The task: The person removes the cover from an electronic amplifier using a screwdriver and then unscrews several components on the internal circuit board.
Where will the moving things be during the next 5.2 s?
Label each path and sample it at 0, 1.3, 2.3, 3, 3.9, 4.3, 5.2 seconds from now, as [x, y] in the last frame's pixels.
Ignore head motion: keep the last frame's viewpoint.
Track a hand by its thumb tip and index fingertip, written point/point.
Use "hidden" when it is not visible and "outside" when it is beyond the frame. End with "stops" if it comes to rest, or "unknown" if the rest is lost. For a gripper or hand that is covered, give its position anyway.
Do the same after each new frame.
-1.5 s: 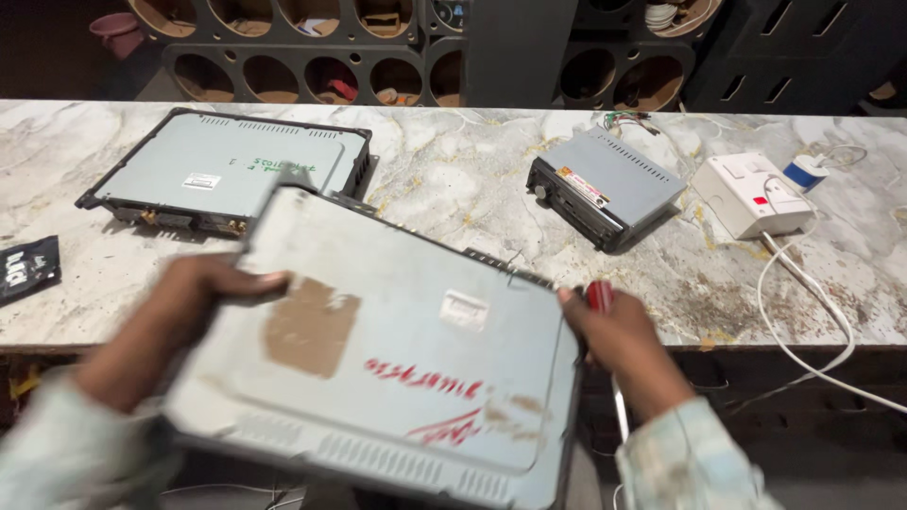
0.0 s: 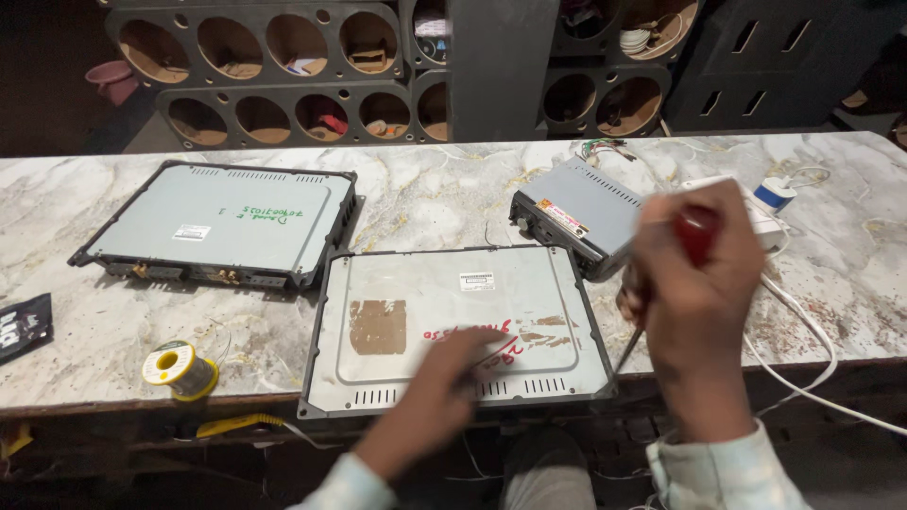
grey amplifier with red writing: [456, 329] [456, 329] [457, 331] [453, 318] [456, 292] stops
red-handled screwdriver: [666, 276] [664, 319] [616, 305] [638, 315] [625, 279] [643, 276] [618, 274]
left hand: [471, 386]/[497, 334] [556, 402]/[578, 374] [572, 405]/[575, 389] [562, 402]/[545, 381] [552, 370]/[563, 345] [552, 367]/[564, 339] [572, 351]/[564, 336]
right hand: [639, 210]/[651, 237] [706, 222]/[682, 269] [647, 209]/[614, 268] [717, 232]/[672, 266] [680, 173]/[658, 220] [722, 169]/[688, 221] [656, 175]/[661, 226]

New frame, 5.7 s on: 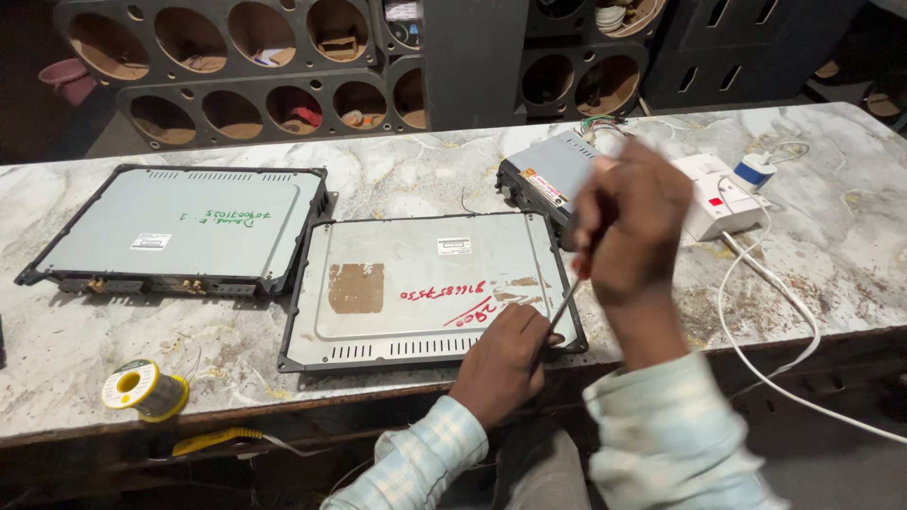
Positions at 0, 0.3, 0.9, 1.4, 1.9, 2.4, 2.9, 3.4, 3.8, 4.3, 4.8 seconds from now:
red-handled screwdriver: [584, 266] [583, 259] [594, 230] [567, 245] [621, 264] [378, 123] [329, 123] [310, 124] [311, 123] [288, 134] [266, 83]
left hand: [531, 357]/[546, 337] [549, 347]/[546, 330] [535, 346]/[547, 320] [539, 344]/[535, 323] [544, 345]/[541, 321] [548, 345]/[556, 321] [448, 280]/[442, 256] [337, 240]/[322, 218] [337, 240]/[317, 229] [326, 228]/[311, 224] [327, 211]/[317, 209]
right hand: [616, 156]/[603, 203] [613, 149]/[599, 186] [634, 166]/[629, 183] [560, 245]/[565, 245] [579, 299]/[587, 269] [365, 171]/[354, 151] [333, 173]/[329, 155] [322, 178]/[315, 156] [316, 173]/[314, 159] [307, 178]/[305, 158] [230, 39]/[249, 74]

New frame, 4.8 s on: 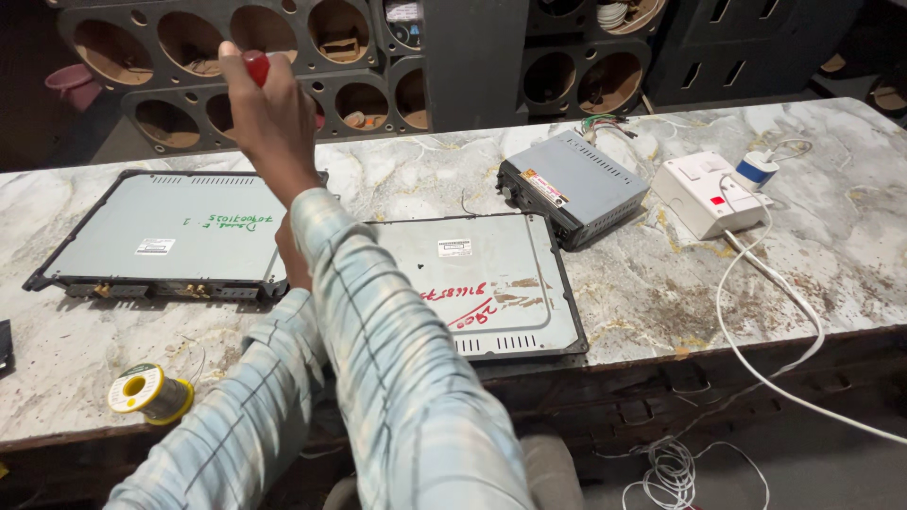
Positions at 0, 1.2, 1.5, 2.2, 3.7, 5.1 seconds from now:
red-handled screwdriver: [264, 88] [256, 81] [254, 79] [261, 76] [568, 97] [536, 96]
left hand: [326, 214]/[316, 212] [280, 103]/[299, 104] [246, 63]/[273, 70] [238, 46]/[273, 71] [332, 233]/[323, 208] [326, 235]/[328, 218]
right hand: [227, 45]/[247, 80] [228, 36]/[217, 85] [263, 35]/[243, 78] [274, 38]/[263, 67] [622, 11]/[600, 48] [565, 15]/[541, 36]

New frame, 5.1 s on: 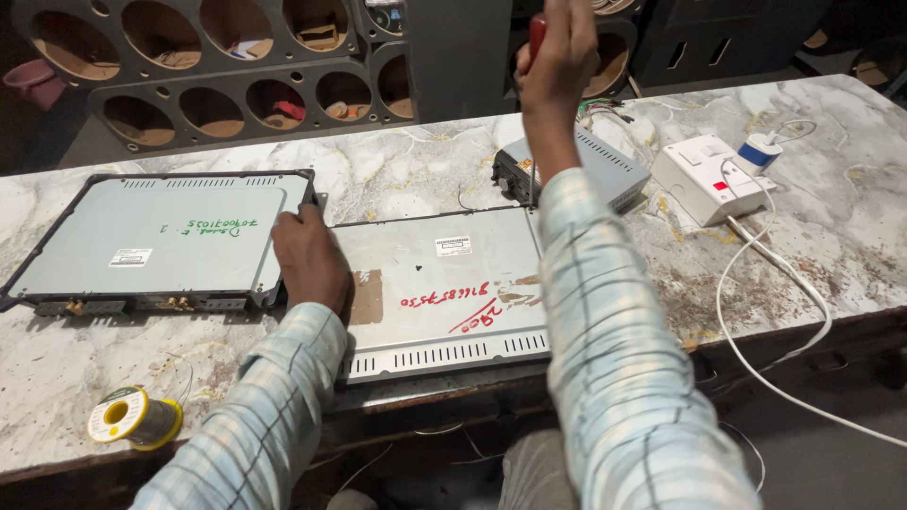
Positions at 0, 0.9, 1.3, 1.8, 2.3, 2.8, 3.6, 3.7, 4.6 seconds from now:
red-handled screwdriver: [537, 85] [569, 89] [547, 100] [577, 105] [686, 119] [803, 349] [774, 405] [730, 382] [277, 295]
left hand: [316, 240]/[317, 222] [522, 210]/[516, 181] [544, 167]/[542, 157] [534, 206]/[527, 194] [527, 204]/[522, 193] [533, 220]/[536, 218] [499, 265]/[501, 255] [477, 272]/[479, 263] [333, 428]/[315, 383]
right hand: outside/[542, 19] [589, 5]/[585, 27] [594, 41]/[572, 62] [556, 144]/[560, 128] [623, 138]/[627, 124] [714, 323]/[730, 306] [697, 390]/[702, 377] [653, 372]/[657, 359] [302, 338]/[291, 316]

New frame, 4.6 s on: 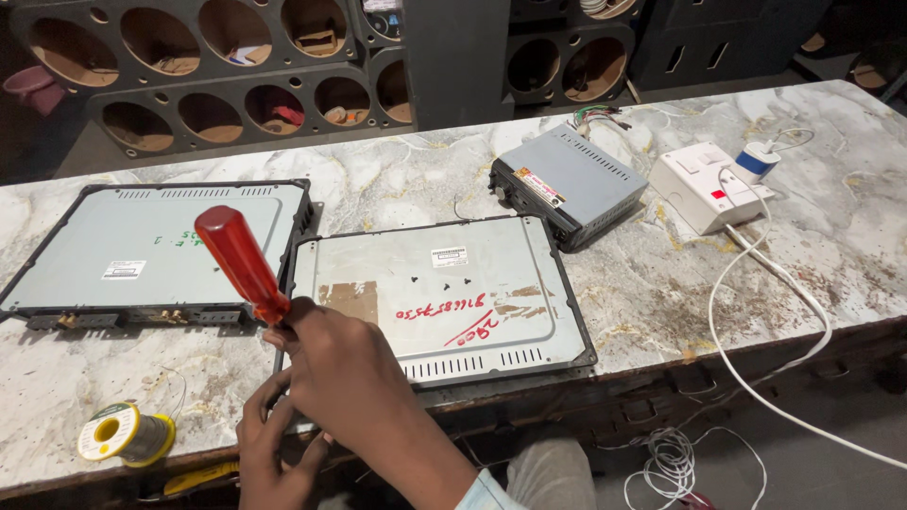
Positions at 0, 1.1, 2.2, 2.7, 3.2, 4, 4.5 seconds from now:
grey amplifier with red writing: [429, 303] [432, 303] [428, 296] [440, 310] [451, 275] [466, 267] [466, 267]
red-handled screwdriver: [269, 305] [159, 342] [175, 335] hidden hidden [270, 124] [280, 199]
left hand: [329, 436]/[311, 390] [316, 383]/[319, 375] [94, 279]/[113, 314] [225, 321]/[214, 357] [311, 289]/[306, 301] [350, 328]/[337, 308] [358, 322]/[342, 306]
right hand: [294, 347]/[284, 325] [92, 268]/[114, 307] [112, 274]/[146, 305] [253, 280]/[217, 304] [268, 189]/[261, 239] [239, 111]/[242, 151] [253, 134]/[263, 155]

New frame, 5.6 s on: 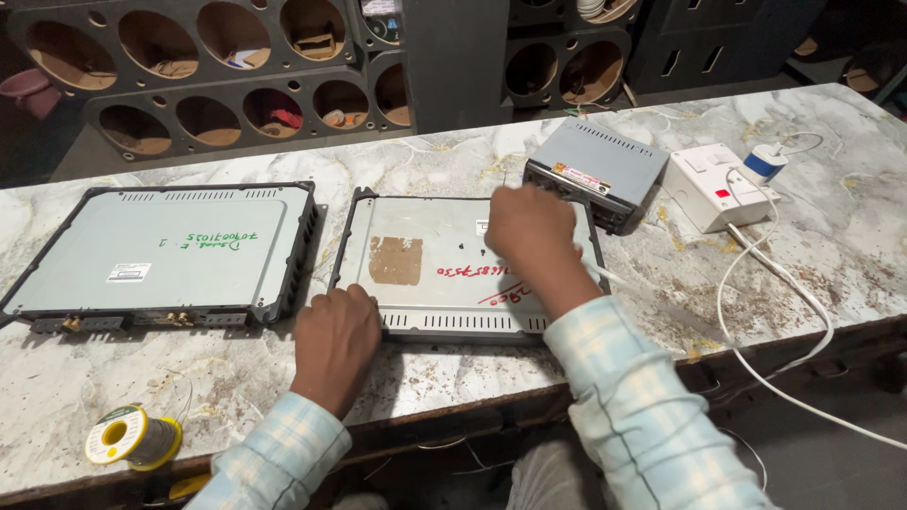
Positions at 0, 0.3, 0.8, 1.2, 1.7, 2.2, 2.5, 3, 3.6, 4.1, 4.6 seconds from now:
grey amplifier with red writing: [472, 266] [472, 266] [472, 266] [472, 266] [472, 266] [472, 266] [472, 266] [470, 265] [473, 270] [461, 362] [462, 251]
red-handled screwdriver: hidden hidden hidden hidden hidden hidden hidden hidden [623, 429] [738, 451] [682, 300]
left hand: [360, 304]/[351, 322] [378, 309]/[362, 316] [360, 317]/[354, 315] [402, 293]/[404, 302] [380, 330]/[373, 316] [225, 263]/[225, 262] [295, 266]/[277, 265] [384, 334]/[360, 322] [369, 344]/[351, 319] [278, 365]/[248, 353] [295, 166]/[287, 183]
right hand: [504, 225]/[505, 217] [499, 258]/[496, 252] [461, 280]/[454, 273] [461, 270]/[453, 262] [443, 337]/[417, 304] [639, 350]/[652, 348] [556, 271]/[564, 269] [499, 210]/[496, 205] [597, 324]/[612, 327] [678, 300]/[667, 317] [622, 160]/[626, 199]

